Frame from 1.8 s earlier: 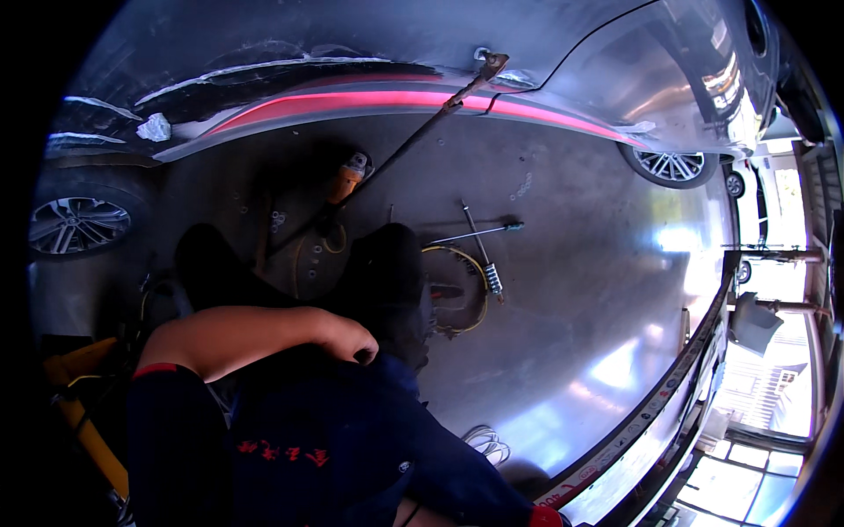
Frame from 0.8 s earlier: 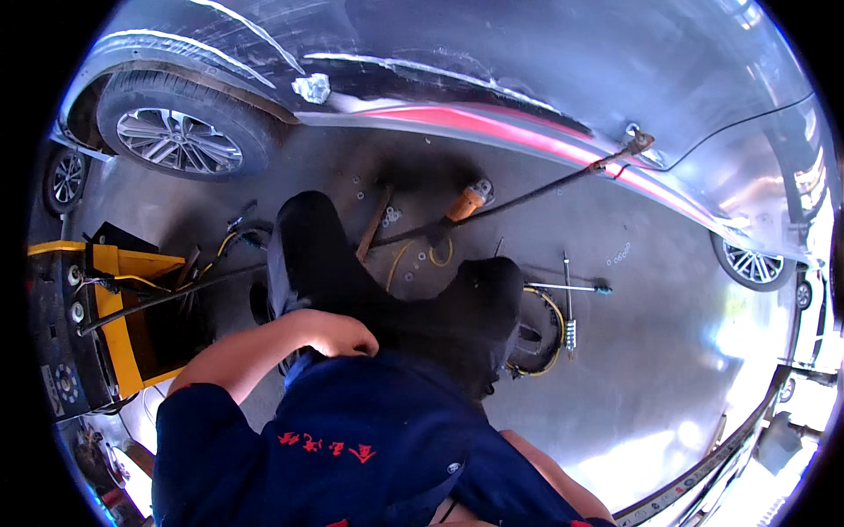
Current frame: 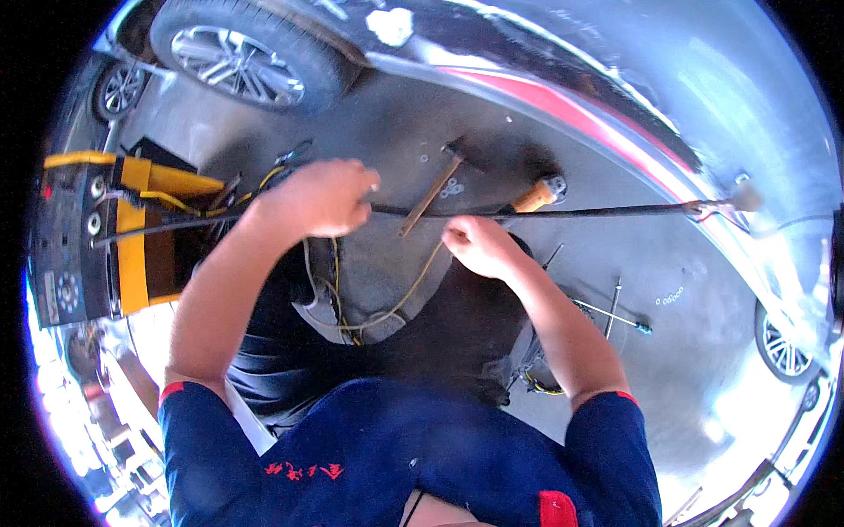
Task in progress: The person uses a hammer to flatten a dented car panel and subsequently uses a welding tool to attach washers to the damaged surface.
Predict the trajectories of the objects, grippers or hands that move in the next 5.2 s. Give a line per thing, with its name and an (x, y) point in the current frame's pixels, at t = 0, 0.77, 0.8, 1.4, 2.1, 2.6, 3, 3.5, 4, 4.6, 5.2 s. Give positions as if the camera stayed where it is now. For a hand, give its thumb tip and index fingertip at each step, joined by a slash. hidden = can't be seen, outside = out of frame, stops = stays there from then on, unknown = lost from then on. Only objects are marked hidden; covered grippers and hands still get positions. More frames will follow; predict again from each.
bunch of metal washers: (452, 188) (452, 188) (452, 188) (452, 188) (452, 188) (452, 188) (452, 188) (452, 188) (448, 190) (442, 189) (432, 188)
left hand: (363, 206)/(369, 186) (360, 213)/(367, 192) (366, 209)/(374, 189) (417, 199)/(429, 189) (367, 214)/(375, 204) (392, 233)/(399, 219) (405, 223)/(413, 210) (376, 175)/(389, 160) (372, 183)/(385, 166) (385, 191)/(395, 179) (441, 173)/(447, 184)
right hand: (447, 239)/(452, 242) (384, 275)/(393, 271) (391, 273)/(400, 270) (539, 296)/(536, 280) (550, 343)/(558, 335) (544, 313)/(550, 314) (528, 322)/(537, 317) (514, 276)/(517, 267) (448, 198)/(459, 183) (456, 196)/(463, 197) (464, 210)/(468, 196)

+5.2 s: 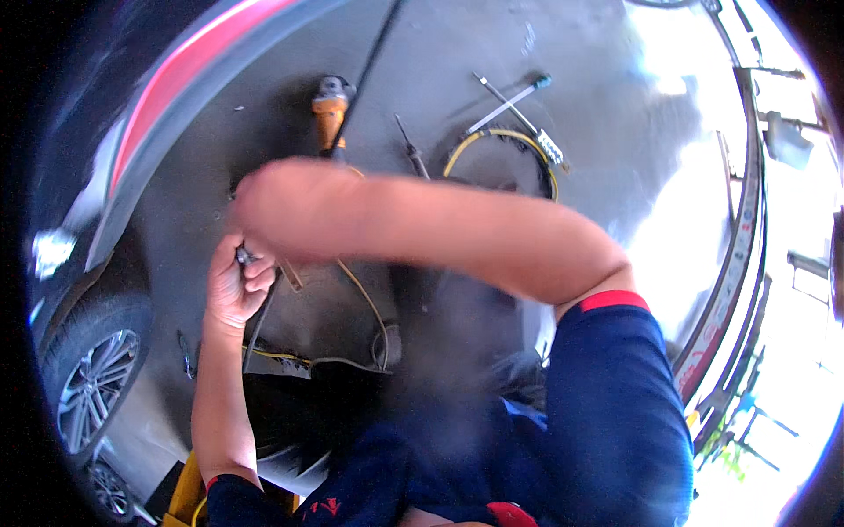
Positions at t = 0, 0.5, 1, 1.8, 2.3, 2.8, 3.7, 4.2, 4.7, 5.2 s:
black spot welding gun with brass tip: hidden (484, 226) (506, 228) (292, 238) (178, 278) (158, 286) (173, 256) (174, 246) (214, 158) (187, 172)
bunch of metal washers: (244, 256) (262, 258) (257, 247) hidden hidden hidden hidden hidden hidden hidden
metal washer: hidden hidden hidden (113, 199) (50, 214) (49, 224) (71, 168) (64, 170) hidden hidden
left hand: (237, 231)/(251, 230) (254, 254)/(261, 245) (258, 226)/(271, 220) (116, 200)/(133, 187) unknown
right hand: (282, 230)/(271, 214) (511, 229)/(502, 213) (535, 234)/(509, 218) (339, 266)/(293, 211) (238, 354)/(193, 306) (205, 372)/(202, 331) (207, 365)/(216, 318) (212, 358)/(192, 281) (218, 269)/(206, 213) (200, 277)/(186, 229)

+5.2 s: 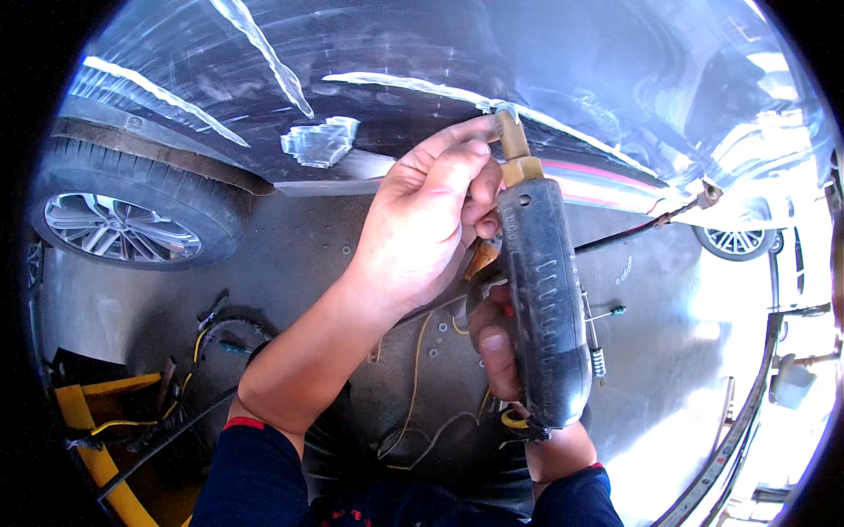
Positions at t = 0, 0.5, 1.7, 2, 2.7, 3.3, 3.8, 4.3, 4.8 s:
black spot welding gun with brass tip: (542, 286) (546, 287) (531, 320) (500, 329) (490, 321) (502, 312) (509, 298) (519, 290) (522, 295)
bunch of metal washers: hidden hidden (416, 202) (421, 209) (404, 196) (427, 186) hidden hidden hidden
metal washer: hidden hidden hidden (422, 182) (419, 158) (444, 160) (465, 132) (492, 117) (494, 116)
left hand: (476, 139)/(508, 126) (486, 143)/(521, 127) (422, 178)/(445, 165) (425, 181)/(440, 182) (409, 143)/(443, 156) (424, 143)/(462, 159) (457, 139)/(490, 142) (476, 129)/(505, 143) (478, 129)/(506, 147)
right hand: (479, 336)/(487, 299) (480, 331)/(488, 292) (477, 355)/(481, 334) (463, 353)/(454, 348) (439, 376)/(437, 344) (447, 373)/(439, 341) (449, 344)/(449, 318) (448, 333)/(450, 301) (451, 336)/(463, 326)

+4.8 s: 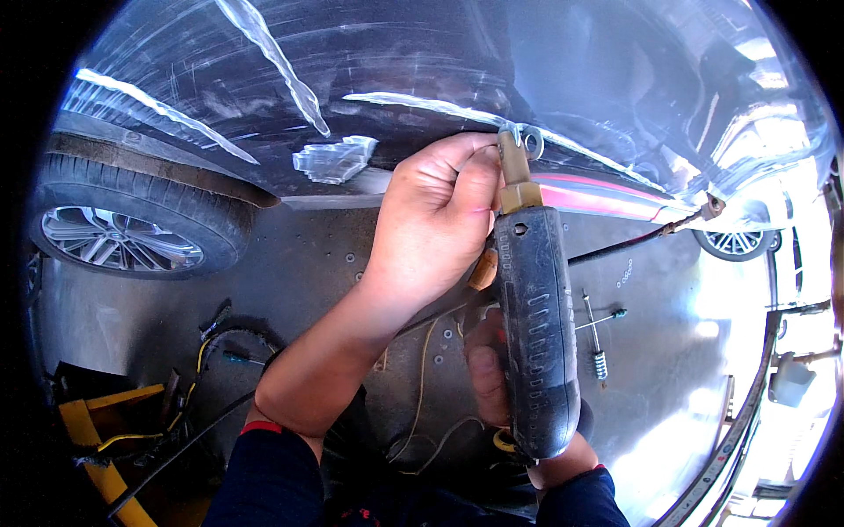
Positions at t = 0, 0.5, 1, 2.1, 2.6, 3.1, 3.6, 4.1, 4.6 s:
black spot welding gun with brass tip: (535, 311) (538, 316) (535, 318) (532, 311) (534, 319) (527, 320) (541, 331) (519, 351) (521, 334)
metal washer: hidden hidden (460, 195) (452, 178) (458, 173) (471, 169) (473, 173) (449, 165) (477, 152)
left hand: (498, 150)/(523, 166) (497, 147)/(524, 164) (453, 176)/(485, 176) (454, 170)/(480, 158) (452, 167)/(466, 151) (465, 162)/(495, 147) (468, 165)/(491, 155) (435, 157)/(446, 163) (458, 155)/(479, 153)
right hand: (467, 352)/(478, 342) (467, 357)/(484, 336) (465, 356)/(500, 325) (463, 351)/(486, 329) (466, 362)/(487, 333) (497, 362)/(514, 325) (477, 374)/(500, 348) (459, 406)/(473, 365) (454, 381)/(473, 347)

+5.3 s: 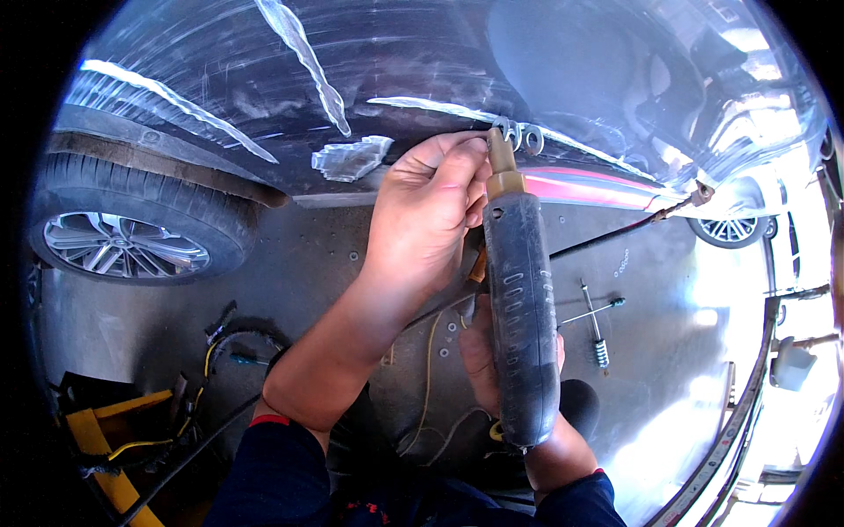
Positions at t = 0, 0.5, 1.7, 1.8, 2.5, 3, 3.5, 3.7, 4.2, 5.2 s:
black spot welding gun with brass tip: (521, 303) (507, 299) (499, 298) (497, 302) (489, 341) (500, 320) (492, 301) (489, 301) (487, 299) (482, 343)
metal washer: hidden hidden hidden hidden (423, 174) (453, 157) (483, 129) stops
left hand: (478, 140)/(497, 150) (476, 142)/(495, 151) (449, 177)/(465, 151) (443, 186)/(458, 153) (412, 150)/(439, 150) (429, 147)/(476, 145) (458, 128)/(466, 158) (463, 131)/(472, 159) (459, 135)/(472, 159) (395, 173)/(430, 171)
right hand: (465, 332)/(487, 307) (460, 332)/(479, 296) (456, 333)/(476, 289) (456, 337)/(476, 297) (460, 371)/(455, 351) (493, 315)/(473, 314) (452, 332)/(463, 306) (451, 332)/(465, 300) (454, 324)/(465, 307) (438, 379)/(451, 354)

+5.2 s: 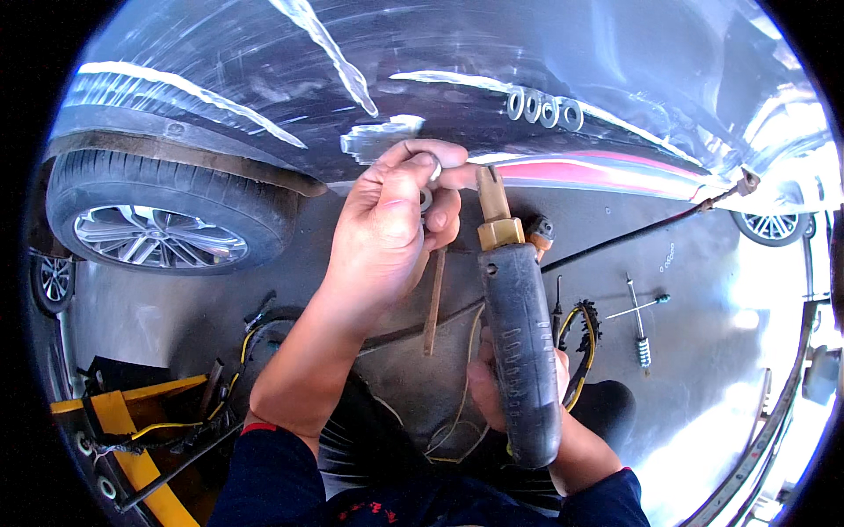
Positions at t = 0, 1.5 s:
black spot welding gun with brass tip: (520, 336) (520, 291)
metal washer: (431, 167) (501, 101)
left hand: (426, 155)/(464, 153) (471, 113)/(501, 113)
right hand: (472, 373)/(487, 347) (469, 318)/(481, 292)

